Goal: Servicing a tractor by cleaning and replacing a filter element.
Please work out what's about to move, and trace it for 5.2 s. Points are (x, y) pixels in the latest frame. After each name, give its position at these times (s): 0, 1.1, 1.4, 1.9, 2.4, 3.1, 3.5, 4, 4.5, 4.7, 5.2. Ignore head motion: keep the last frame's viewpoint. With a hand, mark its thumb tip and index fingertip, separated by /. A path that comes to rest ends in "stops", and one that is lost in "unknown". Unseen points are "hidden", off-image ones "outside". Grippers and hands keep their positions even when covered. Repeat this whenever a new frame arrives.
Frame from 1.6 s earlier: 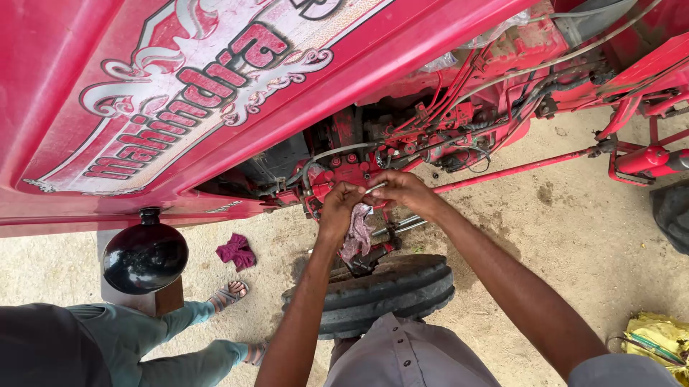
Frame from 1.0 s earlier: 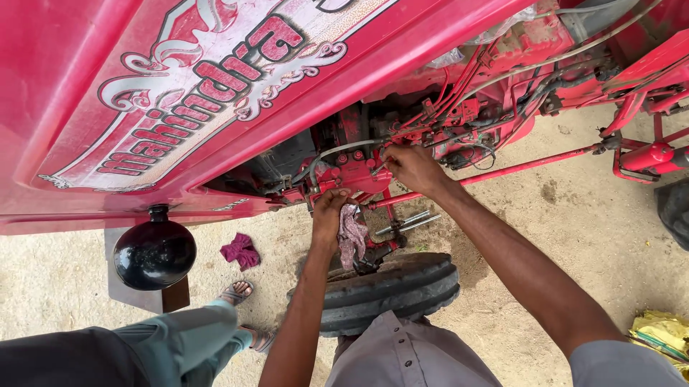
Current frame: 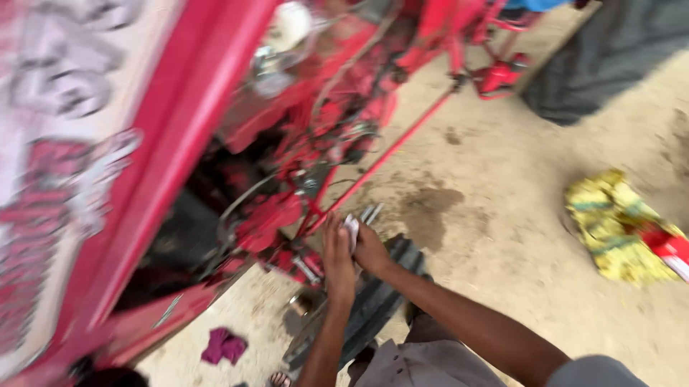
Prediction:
grey-green cloth rag: hidden outside outside outside outside outside outside outside (544, 14) outside outside
pale pink patterned rag: (351, 230) (565, 34) outside outside outside stops
left hand: (341, 230)/(339, 214) (554, 32)/(559, 39) (555, 5)/(547, 1) outside outside outside outside outside/(505, 2) outside (507, 15)/(498, 8) outside
right hand: (342, 236)/(339, 224) (595, 40)/(580, 32) outside outside outside outside outside outside (531, 5)/(528, 12) outside outside

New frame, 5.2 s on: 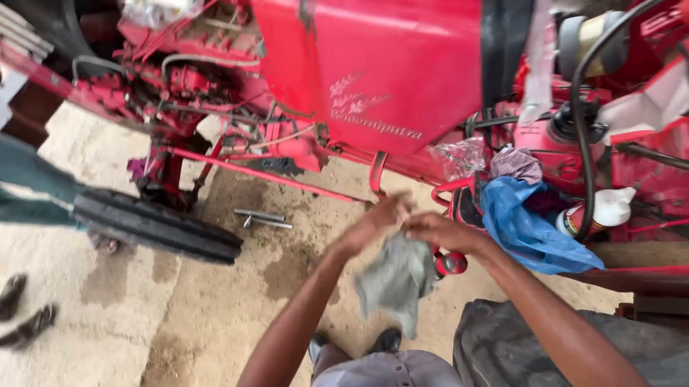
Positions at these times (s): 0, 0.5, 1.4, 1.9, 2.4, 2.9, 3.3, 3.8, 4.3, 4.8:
red cylindrical filter housing: (426, 241) (426, 241) (426, 241) (426, 241) (403, 234) (381, 246) (361, 212) (349, 199) (351, 195) (392, 241)
grey-green cloth rag: (395, 277) (402, 209) (425, 252) (441, 276) (424, 271) (404, 246) (447, 230) (480, 239) (431, 222) (427, 194)
left hand: (387, 197)/(400, 186) (368, 180)/(371, 179) (405, 224)/(418, 220) (418, 249)/(415, 232) (402, 240)/(395, 215) (387, 229)/(381, 206) (324, 179)/(350, 173) (308, 160)/(340, 156) (309, 155)/(334, 151) (387, 188)/(399, 199)
right hand: (406, 237)/(402, 238) (444, 207)/(434, 200) (409, 251)/(411, 236) (413, 265)/(423, 251) (402, 249)/(417, 233) (400, 243)/(399, 221) (498, 223)/(464, 205) (469, 239)/(449, 218) (476, 238)/(443, 210) (421, 227)/(406, 203)

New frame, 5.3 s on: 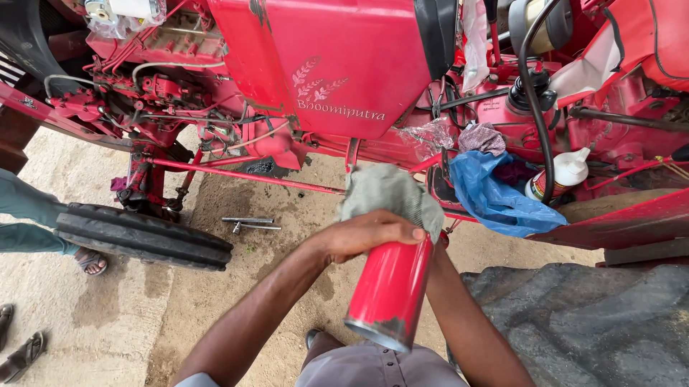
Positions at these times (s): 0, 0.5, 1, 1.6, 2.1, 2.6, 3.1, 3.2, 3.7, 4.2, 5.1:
red cylindrical filter housing: (391, 285) (356, 180) (382, 194) (376, 179) (365, 204) (340, 181) (322, 168) (320, 160) (320, 154) (318, 152) (285, 111)
grey-green cloth rag: (390, 196) (408, 222) (392, 247) (377, 224) (382, 234) (356, 213) (338, 201) (327, 206) (319, 201) (316, 201) (317, 185)
left hand: (414, 235)/(420, 245) (317, 138)/(331, 143) (357, 148)/(364, 147) (351, 150)/(365, 146) (350, 172)/(354, 168) (329, 155)/(337, 160) (318, 137)/(323, 146) (310, 131)/(323, 138) (309, 128)/(326, 133) (308, 121)/(331, 130) (259, 75)/(294, 91)
right hand: (406, 193)/(394, 173) (407, 226)/(398, 221) (397, 212)/(389, 198) (378, 186)/(374, 171) (369, 190)/(359, 182) (341, 171)/(338, 165) (319, 166)/(323, 158) (324, 168)/(327, 162) (331, 158)/(338, 151) (334, 163)/(333, 155) (287, 184)/(305, 166)

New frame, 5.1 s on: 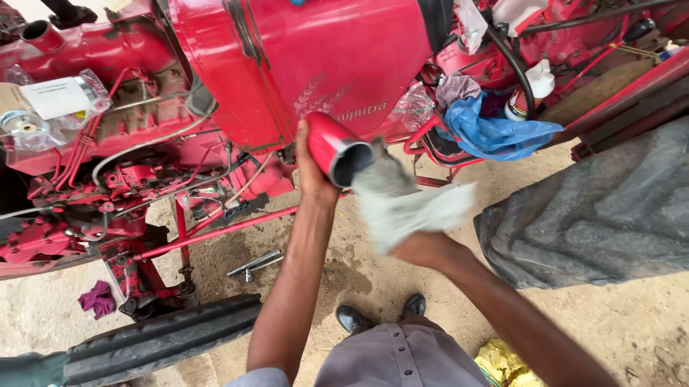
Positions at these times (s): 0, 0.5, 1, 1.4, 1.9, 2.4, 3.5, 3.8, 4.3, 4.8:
red cylindrical filter housing: (336, 148) (360, 150) (335, 140) (331, 133) (387, 156) (391, 164) (394, 163) (397, 160) (403, 159) (371, 155)
grey-green cloth rag: (401, 202) (379, 215) (402, 199) (392, 197) (419, 207) (405, 205) (406, 200) (402, 201) (417, 189) (420, 203)
left hand: (296, 125)/(324, 126) (335, 124)/(338, 121) (301, 110)/(315, 104) (289, 106)/(318, 104) (367, 126)/(361, 121) (374, 125)/(362, 130) (387, 141)/(388, 143) (379, 135)/(388, 136) (390, 140)/(396, 137) (360, 129)/(363, 134)
right hand: (371, 216)/(376, 191) (360, 198)/(366, 193) (348, 208)/(351, 180) (366, 201)/(363, 180) (407, 184)/(395, 171) (400, 171)/(386, 162) (414, 176)/(401, 165) (396, 167)/(386, 157) (394, 173)/(386, 163) (410, 190)/(400, 186)

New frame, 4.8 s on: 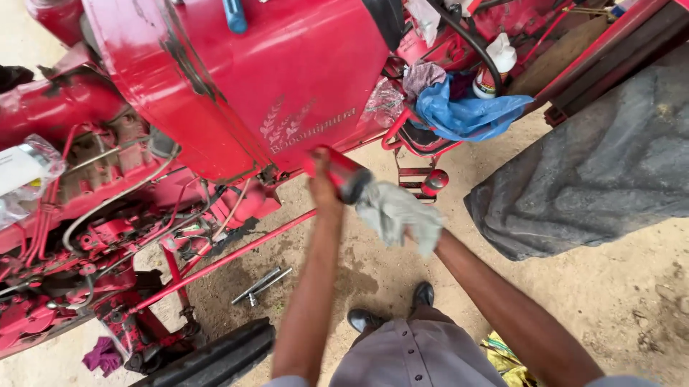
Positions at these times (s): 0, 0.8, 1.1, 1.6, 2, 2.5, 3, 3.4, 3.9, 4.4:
red cylindrical filter housing: (340, 174) (323, 162) (352, 165) (380, 173) (372, 174) (369, 171) (375, 174) (377, 181) (389, 167) (382, 168)
grey-green cloth rag: (398, 214) (423, 193) (397, 210) (407, 208) (396, 214) (385, 211) (391, 208) (396, 212) (416, 192) (403, 196)
left hand: (323, 151)/(328, 153) (282, 151)/(318, 142) (327, 151)/(346, 146) (349, 140)/(353, 134) (344, 147)/(356, 141) (342, 148)/(353, 142) (351, 147)/(363, 145) (367, 154)/(359, 159) (376, 140)/(378, 138) (380, 147)/(364, 141)
right hand: (386, 202)/(376, 200) (413, 188)/(406, 185) (408, 179)/(398, 176) (386, 161)/(369, 157) (360, 169)/(348, 163) (374, 173)/(365, 168) (377, 193)/(371, 182) (390, 166)/(366, 167) (393, 167)/(375, 164) (393, 170)/(378, 163)

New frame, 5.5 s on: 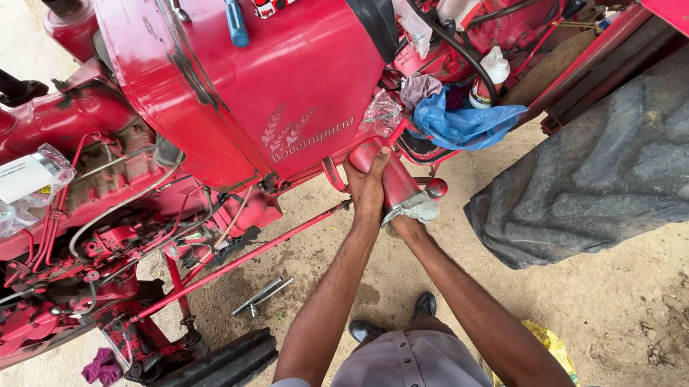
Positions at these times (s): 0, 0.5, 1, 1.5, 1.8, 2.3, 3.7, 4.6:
red cylindrical filter housing: (386, 174) (343, 167) (338, 164) (345, 157) (347, 155) (375, 184) (425, 153) (430, 139)
grey-green cloth rag: (412, 210) (410, 225) (417, 213) (423, 203) (434, 203) (429, 223) (446, 185) (465, 183)
clear crumpled plastic wrapper: (381, 112) (381, 112) (381, 112) (381, 112) (381, 112) (381, 112) (381, 112) (360, 152)
left hand: (386, 149)/(359, 151) (321, 143)/(340, 149) (302, 146)/(330, 143) (303, 141)/(343, 131) (305, 142)/(349, 131) (344, 155)/(375, 155) (444, 149)/(419, 132) (358, 167)/(355, 175)
right hand: (383, 188)/(385, 174) (422, 199)/(397, 196) (434, 201)/(408, 197) (443, 186)/(419, 179) (452, 185)/(424, 175) (465, 202)/(442, 193) (436, 182)/(437, 175) (462, 176)/(464, 176)

